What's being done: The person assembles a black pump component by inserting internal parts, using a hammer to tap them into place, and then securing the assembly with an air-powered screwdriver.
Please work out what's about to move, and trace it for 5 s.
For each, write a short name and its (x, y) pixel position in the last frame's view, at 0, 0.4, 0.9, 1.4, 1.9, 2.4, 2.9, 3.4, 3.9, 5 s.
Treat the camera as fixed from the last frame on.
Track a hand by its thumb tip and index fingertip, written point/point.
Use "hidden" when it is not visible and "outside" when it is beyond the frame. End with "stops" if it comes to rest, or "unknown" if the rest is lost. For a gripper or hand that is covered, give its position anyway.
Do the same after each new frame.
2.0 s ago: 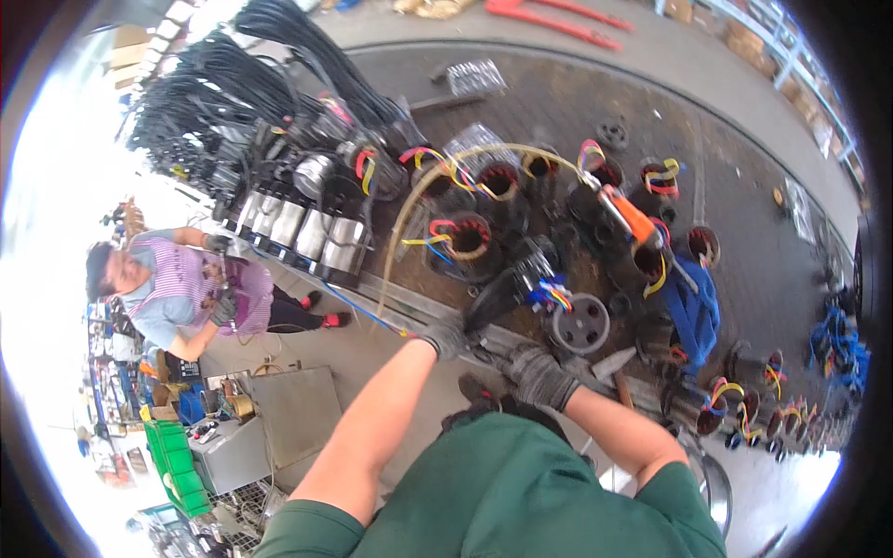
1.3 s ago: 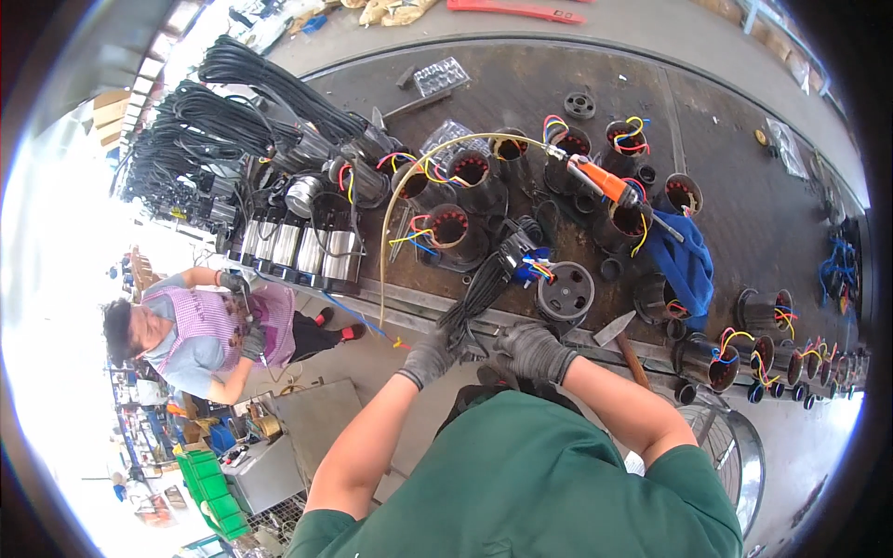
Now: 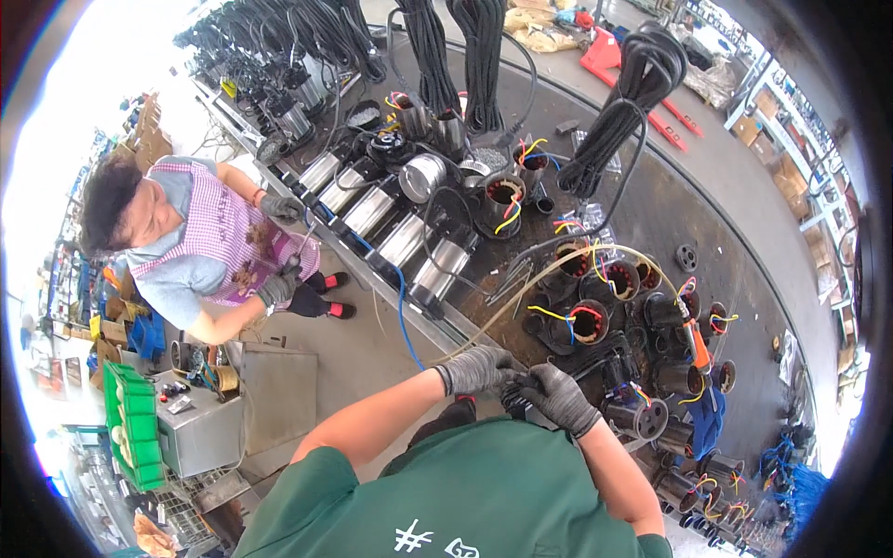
black pump top cover with handle: (618, 368) (618, 368) (618, 368) (618, 368) (618, 368) (607, 354) (691, 385) (690, 400) (688, 397) (671, 417)
bundled black power cable: (544, 388) (557, 379) (553, 380) (552, 380) (563, 373) stops
blue and red test lead: (407, 335) (400, 323) (520, 106) outside (435, 101) stops
left hand: (513, 373)/(510, 368) (516, 357)/(512, 353) (537, 105)/(529, 93) outside (611, 277)/(610, 261) (608, 380)/(604, 359) (667, 386)/(684, 369) (657, 420)/(666, 389) (658, 407)/(667, 373) (627, 433)/(644, 397)
right hand: (523, 394)/(531, 372) (524, 385)/(536, 363) (552, 373)/(559, 355) (570, 403)/(576, 387) (644, 427)/(647, 419) (679, 438)/(679, 429) (699, 414)/(690, 379) (699, 405)/(687, 379) (697, 408)/(685, 380) (652, 444)/(682, 398)

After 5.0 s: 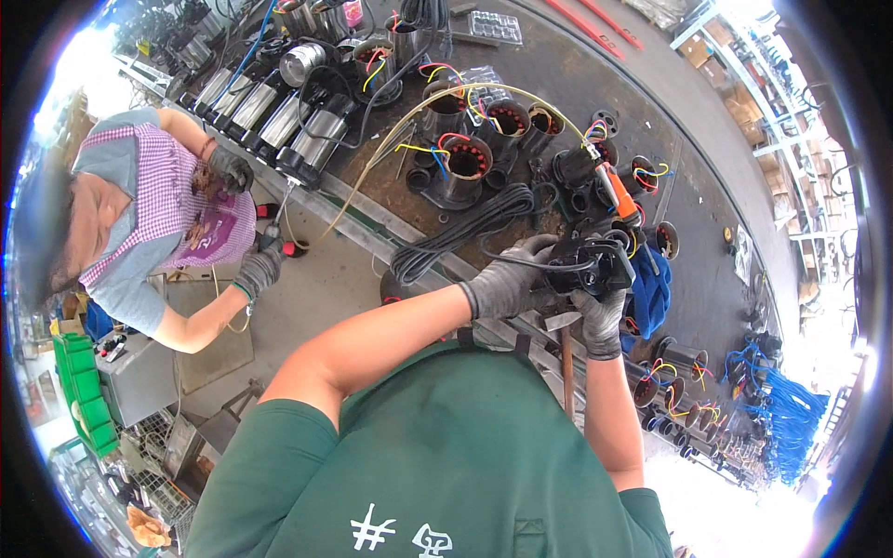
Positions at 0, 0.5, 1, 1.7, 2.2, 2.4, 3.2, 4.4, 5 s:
black pump top cover with handle: (593, 265) (589, 267) (579, 268) (584, 271) (576, 279) (578, 287) (576, 294) (573, 291) (566, 299)
cylindrical pump motor housing: (544, 279) (530, 276) (527, 276) (529, 269) (524, 276) (532, 280) (530, 275) (526, 277) (522, 281)
left hand: (545, 295)/(558, 248) (497, 297)/(495, 272) (537, 314)/(540, 275) (495, 310)/(500, 293) (507, 294)/(512, 275) (528, 315)/(508, 263) (506, 286)/(518, 292) (502, 270)/(529, 279) (497, 270)/(523, 285)
right hand: (572, 297)/(605, 243) (570, 299)/(601, 241) (560, 295)/(594, 241) (546, 299)/(586, 249) (550, 302)/(582, 252) (558, 298)/(580, 262) (555, 313)/(577, 276) (545, 312)/(574, 266) (545, 311)/(551, 282)

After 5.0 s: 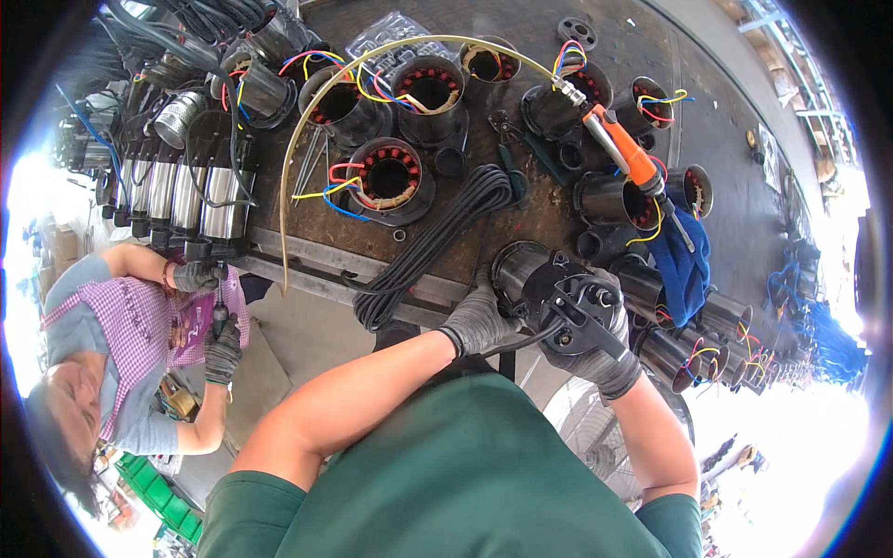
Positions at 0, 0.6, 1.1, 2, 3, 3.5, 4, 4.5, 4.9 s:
black pump top cover with handle: (576, 308) (579, 311) (578, 310) (564, 325) (563, 335) (581, 313) (576, 303) (573, 276) (563, 277)
cylindrical pump motor housing: (522, 273) (523, 274) (522, 272) (514, 286) (518, 293) (521, 275) (514, 268) (535, 316) (539, 319)
left hand: (489, 263)/(525, 271) (492, 267)/(531, 283) (487, 263)/(533, 274) (510, 332)/(522, 304) (486, 287)/(516, 297) (522, 322)/(526, 302) (499, 295)/(516, 283) (588, 330)/(581, 244) (582, 325)/(574, 238)
right hand: (551, 336)/(554, 292) (607, 272)/(564, 282) (601, 276)/(562, 281) (550, 343)/(567, 291) (554, 339)/(562, 298) (549, 350)/(558, 301) (541, 348)/(542, 300) (528, 323)/(540, 270) (542, 331)/(590, 259)

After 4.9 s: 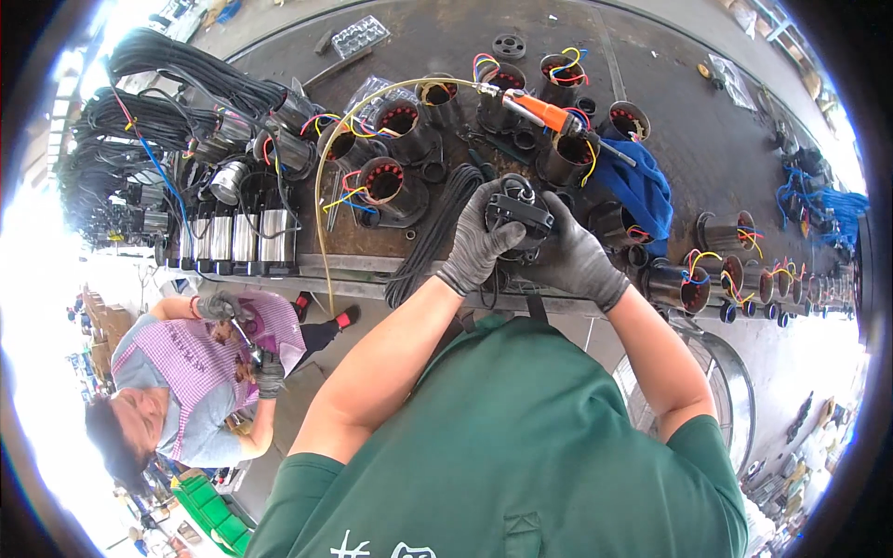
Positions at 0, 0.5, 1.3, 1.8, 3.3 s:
black pump top cover with handle: (518, 216) (514, 216) (523, 210) (521, 212) (554, 212)
cylindrical pump motor housing: (511, 255) (510, 261) (513, 256) (510, 250) (527, 227)
hammer with wooden handle: hidden (587, 280) (569, 287) (599, 264) (561, 146)
left hand: (525, 233)/(514, 184) (522, 231)/(509, 181) (523, 229)/(515, 181) (519, 233)/(517, 186) (544, 242)/(512, 176)
right hand: (525, 271)/(548, 204) (588, 287)/(594, 275) (578, 303)/(577, 280) (601, 289)/(610, 272) (566, 159)/(565, 172)

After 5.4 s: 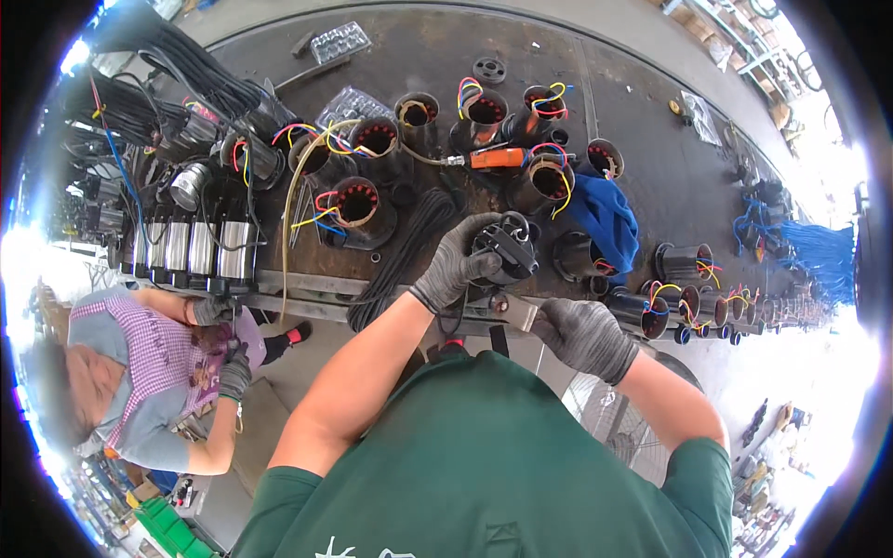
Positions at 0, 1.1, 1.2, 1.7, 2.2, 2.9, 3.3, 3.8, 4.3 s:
black pump top cover with handle: (507, 248) (495, 238) (495, 244) (510, 242) (526, 243) (545, 245) (546, 241) (548, 237) (543, 244)
cylindrical pump motor housing: (495, 280) (486, 279) (488, 283) (482, 286) (481, 267) stops
hammer with wooden handle: (533, 319) (557, 333) (553, 322) (556, 320) (558, 330) stops
bunch of long steel bolts: (301, 206) (301, 206) (301, 206) (301, 206) (301, 206) (316, 195) (317, 196) (320, 201) (322, 204)
left hand: (497, 265)/(501, 219) (499, 260)/(492, 217) (505, 264)/(486, 220) (481, 280)/(468, 229) (285, 224)/(284, 219) (310, 216)/(313, 212) (312, 213)/(317, 215) (312, 210)/(320, 217) (316, 217)/(323, 220)
right hand: (538, 330)/(549, 320) (540, 317)/(540, 316) (540, 311)/(547, 303) (552, 283)/(559, 265) (464, 222)/(482, 204) (484, 217)/(496, 204) (488, 209)/(503, 203) (491, 205)/(508, 206) (492, 218)/(501, 215)

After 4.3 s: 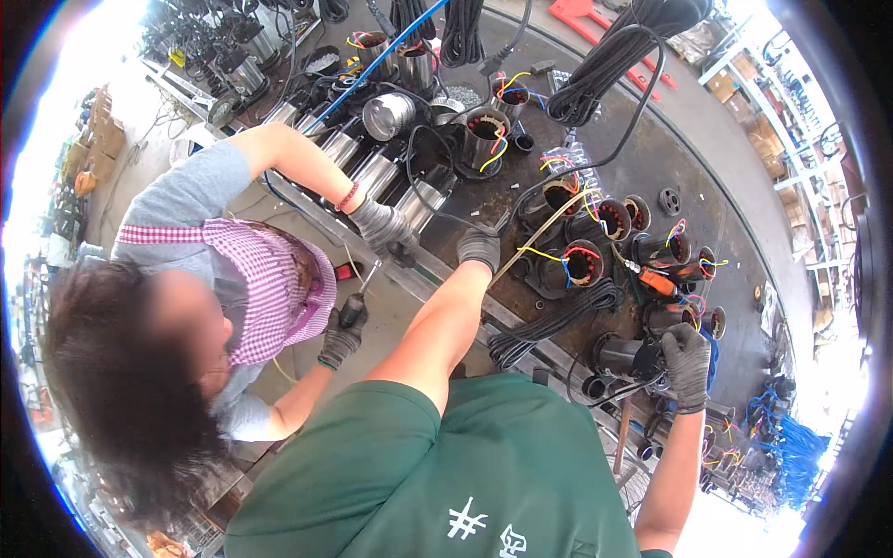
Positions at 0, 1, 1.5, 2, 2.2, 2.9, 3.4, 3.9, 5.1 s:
black pump top cover with handle: (659, 361) (663, 360) (610, 365) (618, 365) (651, 367) stops
bunch of long steel bolts: (501, 222) (485, 258) (600, 300) (612, 313) (603, 304) (642, 291) (653, 321) (613, 334) hidden
single long steel bolt: hidden hidden hidden hidden (639, 348) (694, 422) (678, 404) (666, 395) (665, 339)
left hand: (486, 228)/(484, 233) (479, 298)/(475, 292) (577, 347)/(592, 331) (593, 362)/(602, 343) (601, 350)/(614, 321) (637, 326)/(643, 314) (629, 326)/(642, 320) (612, 348)/(616, 342) (591, 341)/(592, 343)
right hand: (667, 337)/(668, 336) (677, 332)/(681, 324) (596, 316)/(591, 303) (623, 323)/(620, 315) (654, 340)/(651, 327) (703, 424)/(700, 419) (679, 408)/(680, 402) (666, 395)/(668, 390) (663, 350)/(663, 340)

